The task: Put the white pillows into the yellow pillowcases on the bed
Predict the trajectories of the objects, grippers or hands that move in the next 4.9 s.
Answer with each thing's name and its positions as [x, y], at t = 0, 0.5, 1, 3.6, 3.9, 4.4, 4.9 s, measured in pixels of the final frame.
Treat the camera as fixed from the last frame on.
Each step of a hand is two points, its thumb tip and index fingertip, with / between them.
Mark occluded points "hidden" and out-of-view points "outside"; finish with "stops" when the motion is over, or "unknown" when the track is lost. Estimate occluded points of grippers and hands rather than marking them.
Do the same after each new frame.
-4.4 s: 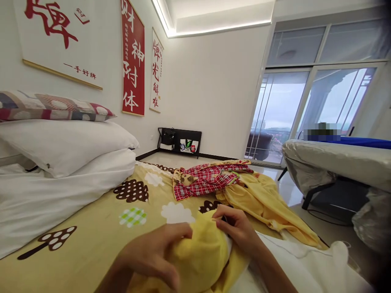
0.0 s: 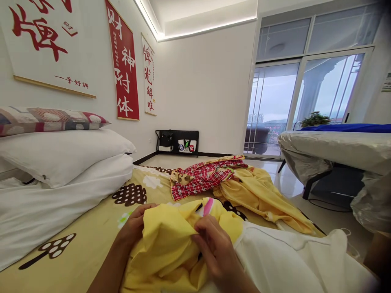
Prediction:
yellow pillowcase with rabbit and carrot print: [174, 244] [180, 244] [181, 234] [143, 220] [150, 198] [131, 230] [128, 252]
white pillow: [287, 262] [287, 262] [287, 262] [287, 262] [287, 262] [241, 243] [235, 252]
left hand: [159, 213]/[160, 215] [176, 227]/[178, 212] [155, 237]/[152, 241] unknown
right hand: [196, 231]/[197, 237] [201, 227]/[198, 230] [216, 207]/[213, 191] [236, 204]/[247, 214] [241, 178]/[241, 183] [195, 285]/[182, 244] outside/[219, 269]

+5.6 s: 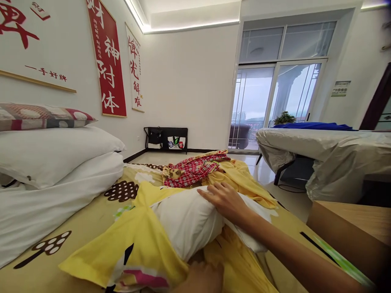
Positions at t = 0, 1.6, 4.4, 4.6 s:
yellow pillowcase with rabbit and carrot print: [134, 244] [152, 234] [186, 186] [180, 203]
white pillow: [195, 220] [240, 227] [174, 241] [176, 287]
left hand: [222, 291]/[222, 273] [203, 211]/[201, 208] unknown
right hand: [209, 195]/[198, 189] [192, 225]/[191, 211] [213, 256]/[210, 251] [221, 263]/[229, 274]

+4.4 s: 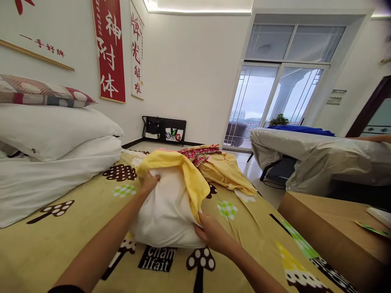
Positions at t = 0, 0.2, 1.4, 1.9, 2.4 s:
yellow pillowcase with rabbit and carrot print: [180, 169] [173, 183] [167, 220] [169, 205] [170, 188]
white pillow: [166, 212] [165, 242] [167, 281] stops
right hand: [197, 223]/[195, 221] [203, 228]/[208, 236] [247, 264]/[254, 277] unknown

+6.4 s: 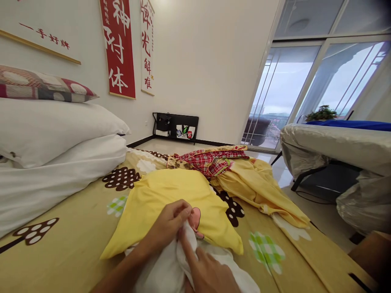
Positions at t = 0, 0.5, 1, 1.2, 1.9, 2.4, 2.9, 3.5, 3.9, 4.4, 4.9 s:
yellow pillowcase with rabbit and carrot print: [174, 198] [179, 203] [179, 199] [176, 188] [177, 193] [177, 188] [168, 189] [160, 187] [167, 187] [158, 174] [159, 178]
white pillow: [177, 269] [177, 263] [178, 257] [192, 244] [180, 251] [169, 247] [178, 256] [185, 257] [203, 255] [204, 211] [208, 212]
left hand: [193, 209]/[193, 217] [157, 225]/[163, 219] [152, 210]/[162, 207] [141, 196]/[147, 192] [150, 212]/[162, 195] [158, 195]/[157, 196] [159, 197]/[149, 199] [169, 201]/[172, 201] [160, 197]/[159, 201] [155, 187]/[157, 190] [166, 196]/[170, 194]

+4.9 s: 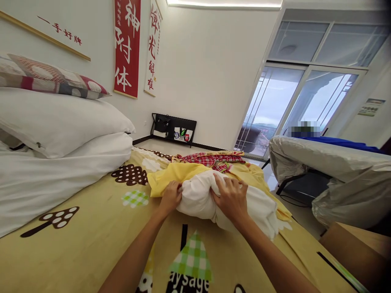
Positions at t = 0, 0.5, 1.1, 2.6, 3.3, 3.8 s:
yellow pillowcase with rabbit and carrot print: [173, 174] [174, 181] [180, 182] [192, 195] [216, 179] [221, 176]
white pillow: [220, 202] [228, 216] [235, 215] [236, 245] [179, 232] hidden
left hand: [180, 190]/[182, 188] [180, 196]/[181, 199] [192, 198]/[191, 206] [235, 189]/[235, 187] [176, 182]/[181, 177] [192, 181]/[198, 179]
right hand: [213, 187]/[214, 174] [194, 229]/[193, 203] [191, 206]/[192, 198] [269, 256]/[264, 242] [186, 208]/[180, 204] unknown

